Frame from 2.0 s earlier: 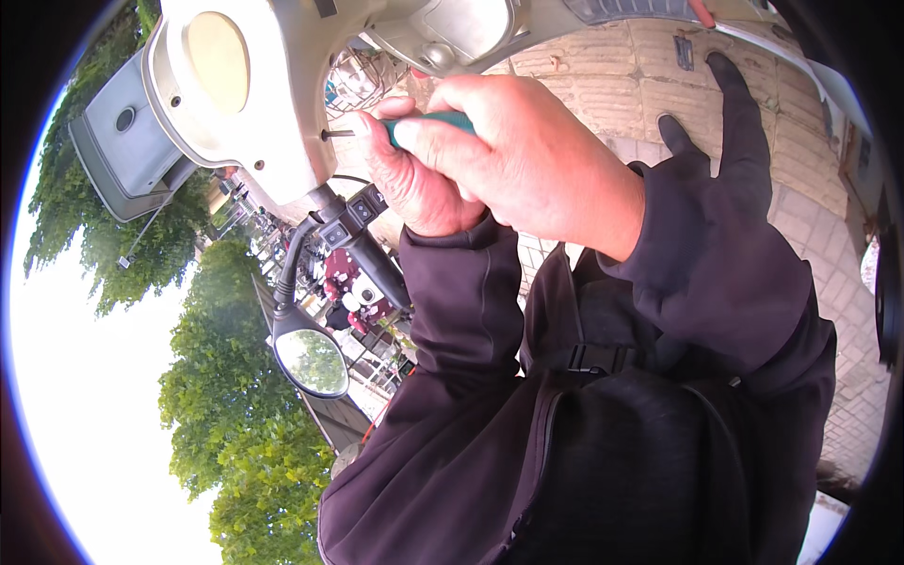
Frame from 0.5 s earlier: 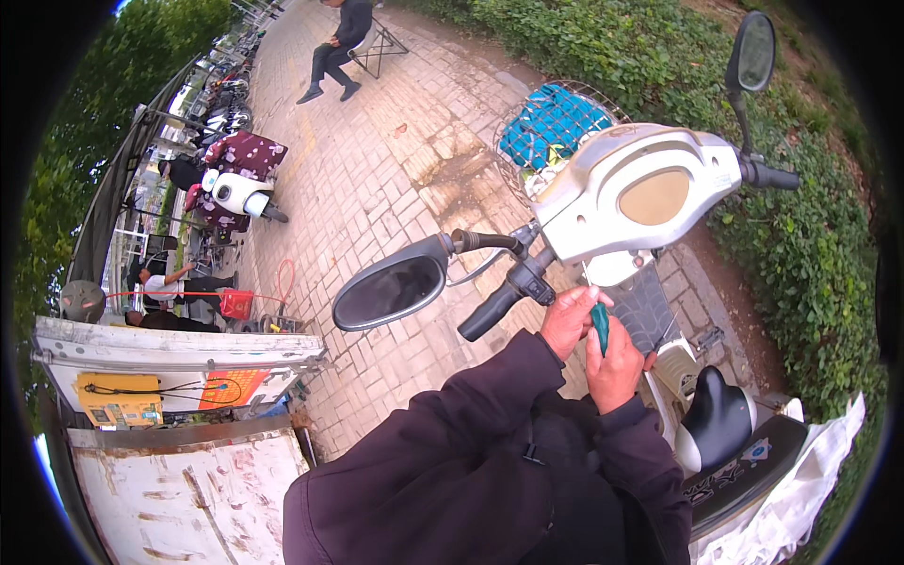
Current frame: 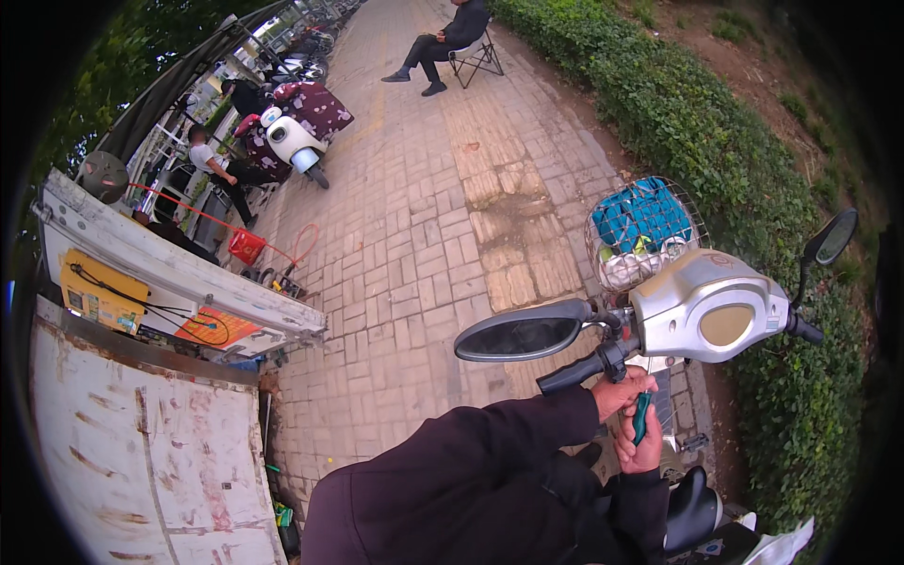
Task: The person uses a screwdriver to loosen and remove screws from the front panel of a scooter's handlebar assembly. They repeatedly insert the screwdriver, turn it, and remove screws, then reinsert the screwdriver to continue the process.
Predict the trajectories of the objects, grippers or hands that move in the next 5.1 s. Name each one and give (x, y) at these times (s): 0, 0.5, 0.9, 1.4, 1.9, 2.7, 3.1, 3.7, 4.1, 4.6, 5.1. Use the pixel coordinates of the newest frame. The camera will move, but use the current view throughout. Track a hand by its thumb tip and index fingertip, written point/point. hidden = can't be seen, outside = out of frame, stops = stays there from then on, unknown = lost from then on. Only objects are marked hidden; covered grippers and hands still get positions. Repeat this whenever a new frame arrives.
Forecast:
teal-handled screwdriver: (643, 407) (648, 398) (645, 393) (646, 388) (643, 383) (640, 387) (639, 370) (641, 358) (651, 377) (660, 409) (660, 408)
left hand: (650, 377)/(652, 391) (650, 369)/(653, 381) (647, 362)/(653, 375) (642, 358)/(649, 370) (641, 350)/(645, 364) (644, 352)/(644, 370) (642, 336)/(642, 352) (633, 309)/(641, 324) (645, 333)/(656, 345) (630, 330)/(646, 346) (636, 330)/(650, 351)
right hand: (656, 406)/(634, 413) (665, 404)/(642, 402) (640, 405)/(651, 392) (650, 400)/(645, 392) (635, 397)/(654, 386) (649, 401)/(625, 402) (631, 392)/(646, 389) (635, 403)/(649, 406) (661, 404)/(674, 415) (651, 408)/(663, 414) (644, 409)/(660, 418)

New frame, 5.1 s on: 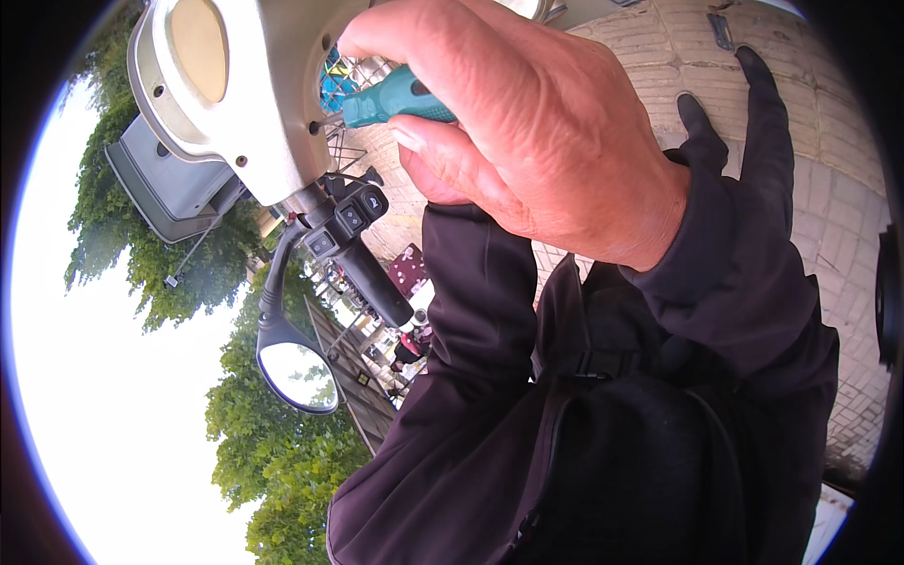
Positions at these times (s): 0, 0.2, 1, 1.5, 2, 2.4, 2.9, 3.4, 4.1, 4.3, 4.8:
teal-handled screwdriver: (379, 103) (394, 105) (404, 93) (417, 90) (456, 75) (437, 89) (390, 96) (374, 118) (420, 110) (416, 106) (429, 83)
left hand: (365, 117)/(393, 67) (367, 118)/(396, 67) (348, 126)/(383, 88) (365, 96)/(387, 112) (362, 109)/(393, 130) (381, 94)/(408, 104) (374, 100)/(401, 57) (341, 134)/(362, 86) (375, 114)/(406, 91) (378, 105)/(414, 73) (392, 86)/(432, 56)
right hand: (414, 134)/(422, 66) (412, 138)/(416, 65) (427, 134)/(437, 60) (433, 121)/(445, 48) (485, 82)/(482, 27) (445, 126)/(442, 63) (402, 133)/(389, 107) (408, 126)/(388, 108) (394, 103)/(407, 109) (375, 102)/(394, 125) (404, 71)/(435, 107)

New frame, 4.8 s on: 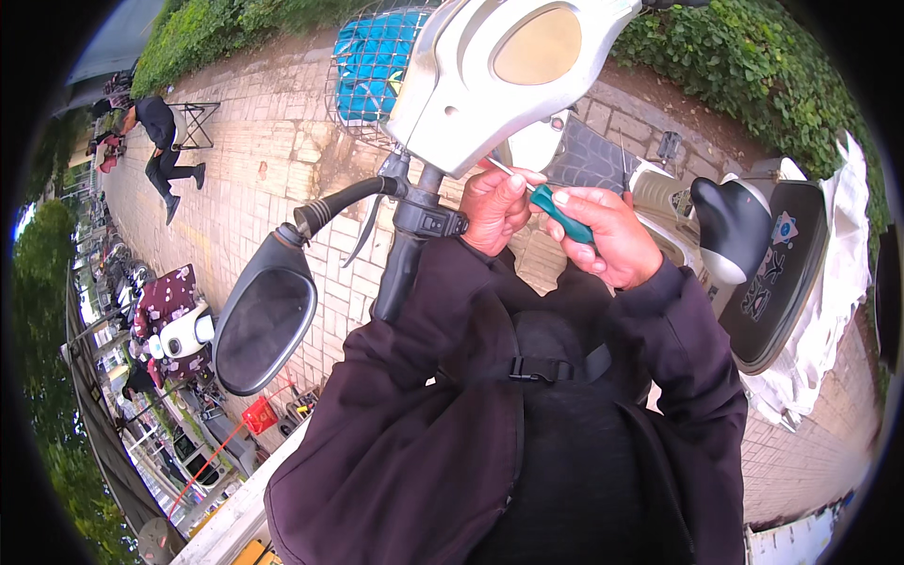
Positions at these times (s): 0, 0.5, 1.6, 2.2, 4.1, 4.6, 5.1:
teal-handled screwdriver: (547, 202) (553, 210) (545, 218) (544, 207) (518, 207) (518, 205) (515, 198)
left hand: (512, 175)/(537, 182) (515, 185)/(537, 185) (417, 269)/(430, 298) (454, 237)/(486, 248) (487, 175)/(515, 182) (480, 166)/(509, 174) (471, 148)/(505, 162)
right hand: (562, 197)/(552, 219) (569, 202)/(554, 214) (553, 220)/(541, 220) (547, 222)/(552, 187) (528, 232)/(534, 217) (525, 228)/(526, 210) (527, 232)/(536, 209)

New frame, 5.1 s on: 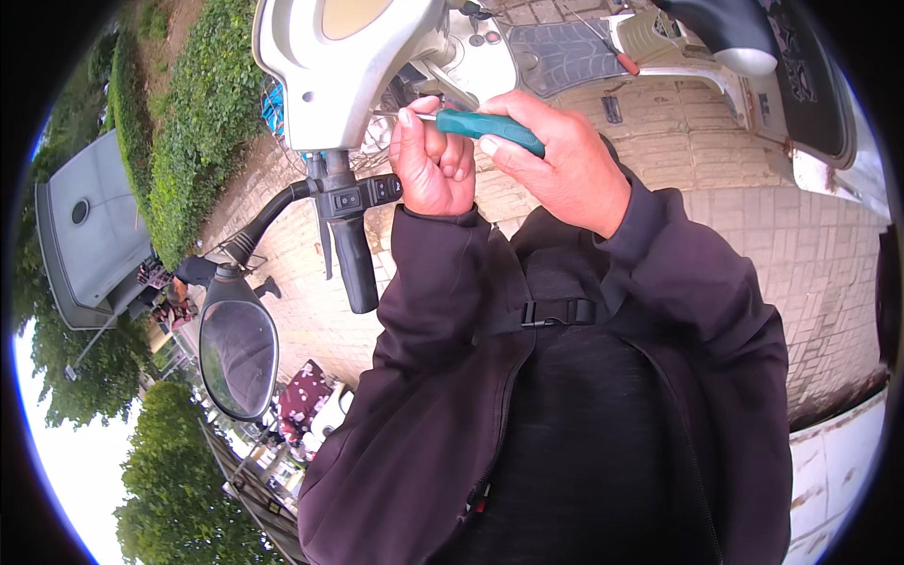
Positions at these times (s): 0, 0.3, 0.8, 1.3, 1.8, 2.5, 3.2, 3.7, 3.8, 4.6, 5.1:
teal-handled screwdriver: (463, 124) (466, 130) (468, 111) (468, 101) (464, 96) (461, 87) (477, 95) (469, 97) (462, 98) (437, 107) (461, 101)
left hand: (395, 116)/(433, 102) (392, 117)/(432, 109) (396, 126)/(438, 87) (375, 107)/(432, 96) (378, 100)/(424, 82) (374, 99)/(421, 93) (381, 111)/(418, 87) (390, 110)/(420, 72) (392, 117)/(412, 79) (361, 131)/(396, 81) (380, 117)/(423, 69)
right hand: (492, 145)/(487, 118) (507, 153)/(497, 128) (503, 137)/(547, 84) (499, 125)/(516, 92) (500, 113)/(508, 63) (482, 120)/(512, 72) (515, 123)/(539, 77) (495, 119)/(521, 75) (493, 119)/(519, 75) (483, 113)/(508, 74) (492, 109)/(514, 72)

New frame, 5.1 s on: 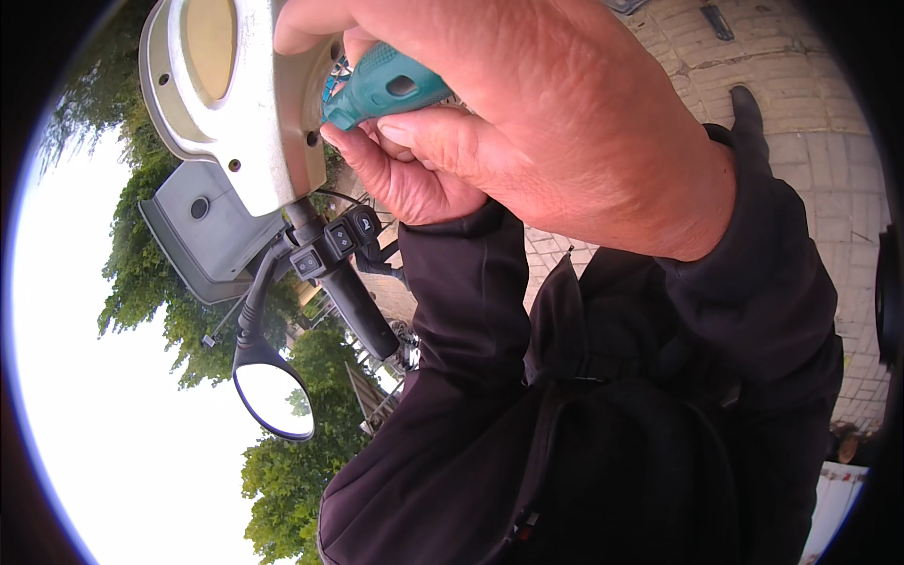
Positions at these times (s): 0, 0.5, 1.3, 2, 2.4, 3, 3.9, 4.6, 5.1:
teal-handled screwdriver: (370, 93) (377, 94) (391, 63) (457, 82) (506, 56) (400, 93) (437, 66) (576, 73) (586, 63)
small dark screw: hidden hidden hidden hidden hidden (307, 137) (337, 122) hidden hidden
left hand: (312, 147)/(347, 56) (315, 138)/(327, 104) (323, 135)/(338, 106) (359, 123)/(383, 80) (328, 139)/(344, 98) (326, 139)/(323, 107) (319, 128)/(315, 97) (414, 78)/(415, 56) (428, 78)/(460, 56)
right hand: (345, 122)/(335, 42) (352, 117)/(346, 38) (365, 103)/(363, 33) (455, 94)/(466, 28) (510, 69)/(525, 17) (398, 125)/(396, 67) (476, 54)/(481, 17) (615, 76)/(612, 49) (629, 73)/(623, 55)

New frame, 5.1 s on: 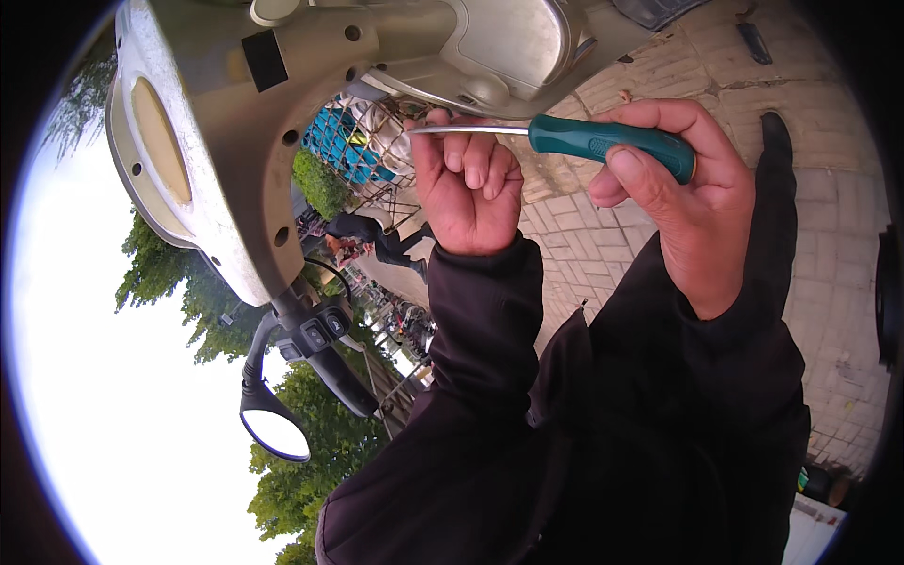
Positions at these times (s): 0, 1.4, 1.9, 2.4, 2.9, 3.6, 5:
teal-handled screwdriver: (562, 136) (536, 124) (425, 137) (351, 163) (369, 122) (428, 91) (126, 73)
left hand: (400, 130)/(429, 109) (407, 136)/(447, 150) (365, 155)/(389, 130) (312, 155)/(335, 113) (325, 122)/(356, 114) (358, 91)/(392, 95) (214, 126)/(173, 131)
right hand: (615, 154)/(615, 121) (604, 135)/(586, 118) (481, 160)/(472, 113) (374, 204)/(342, 179) (352, 131)/(391, 115) (426, 71)/(442, 90) (130, 72)/(133, 57)

